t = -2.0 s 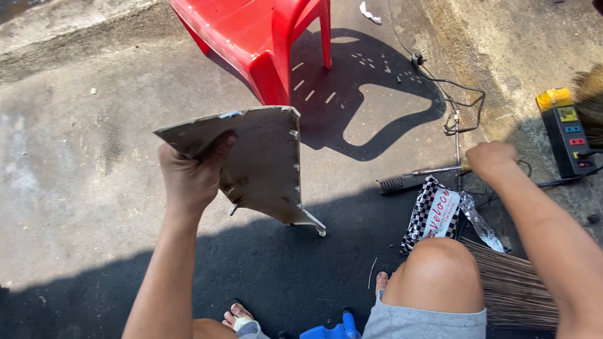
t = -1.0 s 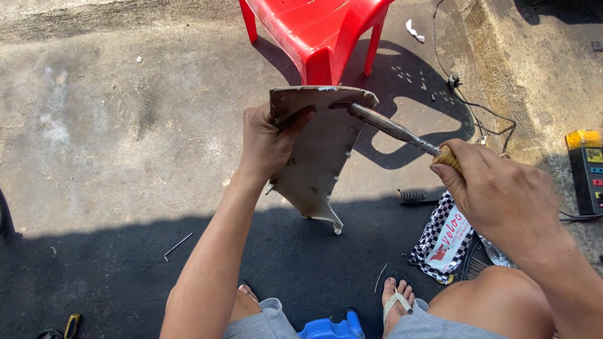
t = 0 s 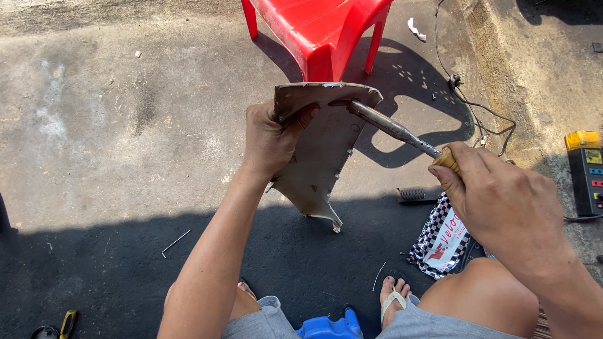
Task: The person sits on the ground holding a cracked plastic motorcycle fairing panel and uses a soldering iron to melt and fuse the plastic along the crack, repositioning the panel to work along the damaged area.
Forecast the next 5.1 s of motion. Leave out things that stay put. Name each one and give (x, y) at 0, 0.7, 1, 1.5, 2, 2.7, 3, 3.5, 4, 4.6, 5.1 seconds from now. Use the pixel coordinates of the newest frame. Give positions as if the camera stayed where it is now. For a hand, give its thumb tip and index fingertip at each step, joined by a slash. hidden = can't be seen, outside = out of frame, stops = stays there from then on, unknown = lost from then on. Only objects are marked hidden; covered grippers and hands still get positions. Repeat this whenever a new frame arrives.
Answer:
right hand: (439, 165)/(461, 150) (447, 167)/(470, 144) (441, 166)/(463, 145) (440, 166)/(463, 147) (445, 165)/(468, 147) (452, 166)/(473, 142) (442, 166)/(462, 144) (450, 166)/(472, 147) (450, 161)/(472, 142) stops

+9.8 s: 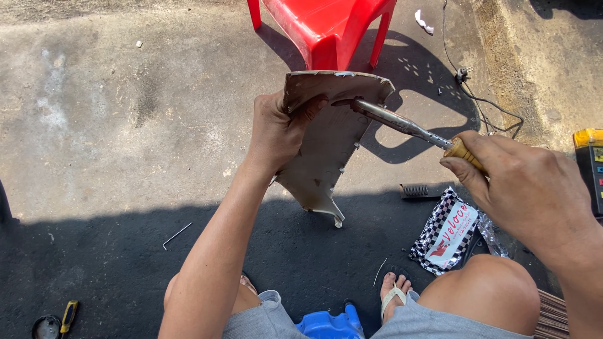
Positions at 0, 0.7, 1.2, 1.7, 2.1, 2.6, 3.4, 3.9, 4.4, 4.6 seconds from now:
cracked plastic fairing panel: (326, 137) (326, 138) (327, 140) (315, 136) (312, 139) (310, 140) (309, 142) stops
soldering iron with wooden handle: (424, 135) (426, 133) (417, 134) (489, 117) (400, 49) (392, 43) (392, 52) (391, 54) (378, 62) (376, 65)
left hand: (322, 105)/(322, 105) (326, 106)/(327, 93) (328, 107)/(329, 97) (292, 95)/(299, 100) (297, 95)/(299, 99) (292, 96)/(290, 101) (296, 99)/(293, 104) (295, 101)/(292, 106) (300, 105)/(301, 102) (300, 114)/(298, 101)
right hand: (455, 159)/(476, 144) (454, 158)/(473, 139) (445, 158)/(467, 141) (494, 170)/(496, 148) (360, 105)/(387, 93) (347, 91)/(376, 86) (351, 85)/(379, 101) (353, 85)/(380, 101) (349, 84)/(372, 99) (350, 81)/(370, 98)

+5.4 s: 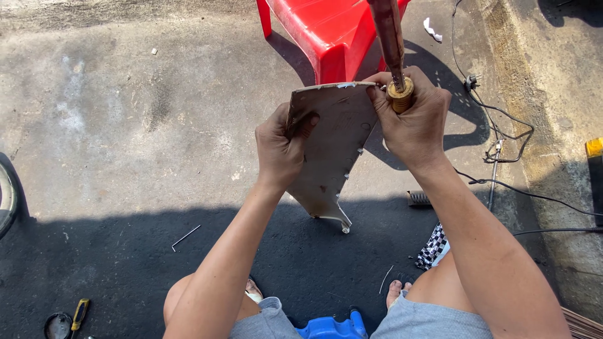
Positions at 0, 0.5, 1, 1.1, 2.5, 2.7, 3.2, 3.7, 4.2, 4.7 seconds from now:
cracked plastic fairing panel: (329, 148) (330, 159) (337, 164) (337, 167) (319, 140) stops
soldering iron with wooden handle: (394, 58) (384, 64) (450, 48) (456, 45) (376, 89) (374, 92) (374, 96) (375, 97) (371, 101) (373, 103)
left hand: (315, 117)/(312, 106) (320, 113)/(312, 105) (324, 110)/(317, 109) (324, 111)/(317, 111) (301, 108)/(293, 105) (300, 111)/(291, 106) (299, 111)/(292, 104) (300, 114)/(292, 99) stops
right hand: (368, 81)/(378, 91) (374, 96)/(375, 96) (411, 104)/(433, 112) (414, 107)/(437, 115) (380, 116)/(393, 111) (383, 125)/(382, 88) (379, 131)/(380, 91) (379, 133)/(382, 90) (378, 138)/(381, 94) (379, 139)/(388, 128)

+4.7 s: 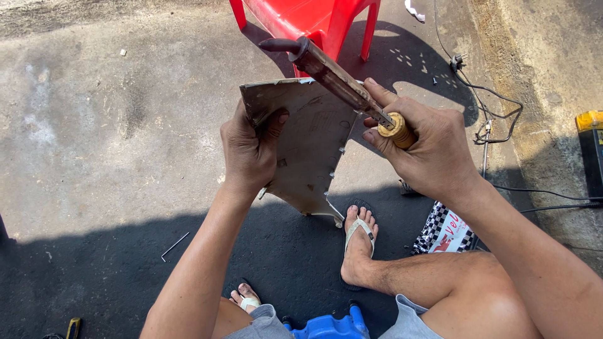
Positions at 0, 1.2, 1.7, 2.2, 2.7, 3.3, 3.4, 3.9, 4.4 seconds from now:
cracked plastic fairing panel: (303, 144) (309, 144) (311, 145) (312, 138) stops
soldering iron with wooden handle: (358, 99) (392, 81) (441, 118) (417, 132) (404, 128) stops
left hand: (283, 117)/(275, 97) (289, 117)/(283, 105) (294, 128)/(285, 102) (288, 123)/(284, 96) (284, 127)/(285, 85) (285, 127)/(287, 90) (286, 127)/(285, 87) (283, 128)/(285, 93) (285, 127)/(288, 92)
right hand: (367, 137)/(375, 125) (382, 138)/(384, 98) (466, 155)/(473, 120) (451, 159)/(457, 128) (435, 154)/(442, 130) stops

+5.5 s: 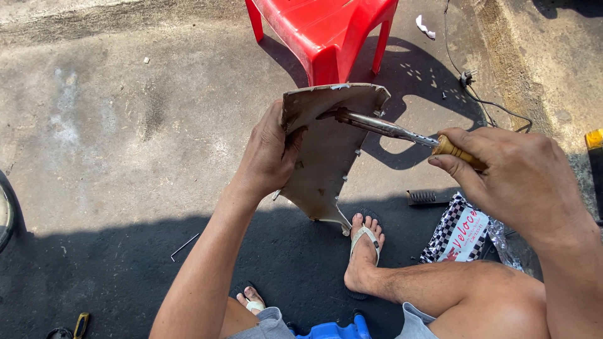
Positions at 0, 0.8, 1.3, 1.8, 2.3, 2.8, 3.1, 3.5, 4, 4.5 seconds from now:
cracked plastic fairing panel: (327, 149) (325, 146) (327, 146) (323, 144) (324, 137) stops
soldering iron with wooden handle: (413, 137) (413, 135) (413, 135) (410, 133) (412, 127) (415, 127) (418, 124) (417, 124) stops
left hand: (300, 136)/(303, 100) (298, 134)/(302, 97) (299, 134)/(302, 99) (297, 132)/(300, 96) (295, 130)/(299, 85) (299, 129)/(299, 88) (296, 128)/(298, 86) (296, 129)/(298, 87) (299, 127)/(301, 89) (297, 127)/(300, 93)
right hand: (444, 159)/(449, 140) (444, 159)/(443, 137) (441, 160)/(442, 135) (441, 159)/(440, 133) (442, 152)/(448, 122) (445, 151)/(448, 123) (446, 146)/(451, 121) (446, 148)/(451, 121) (446, 147)/(450, 121) (446, 153)/(447, 124)

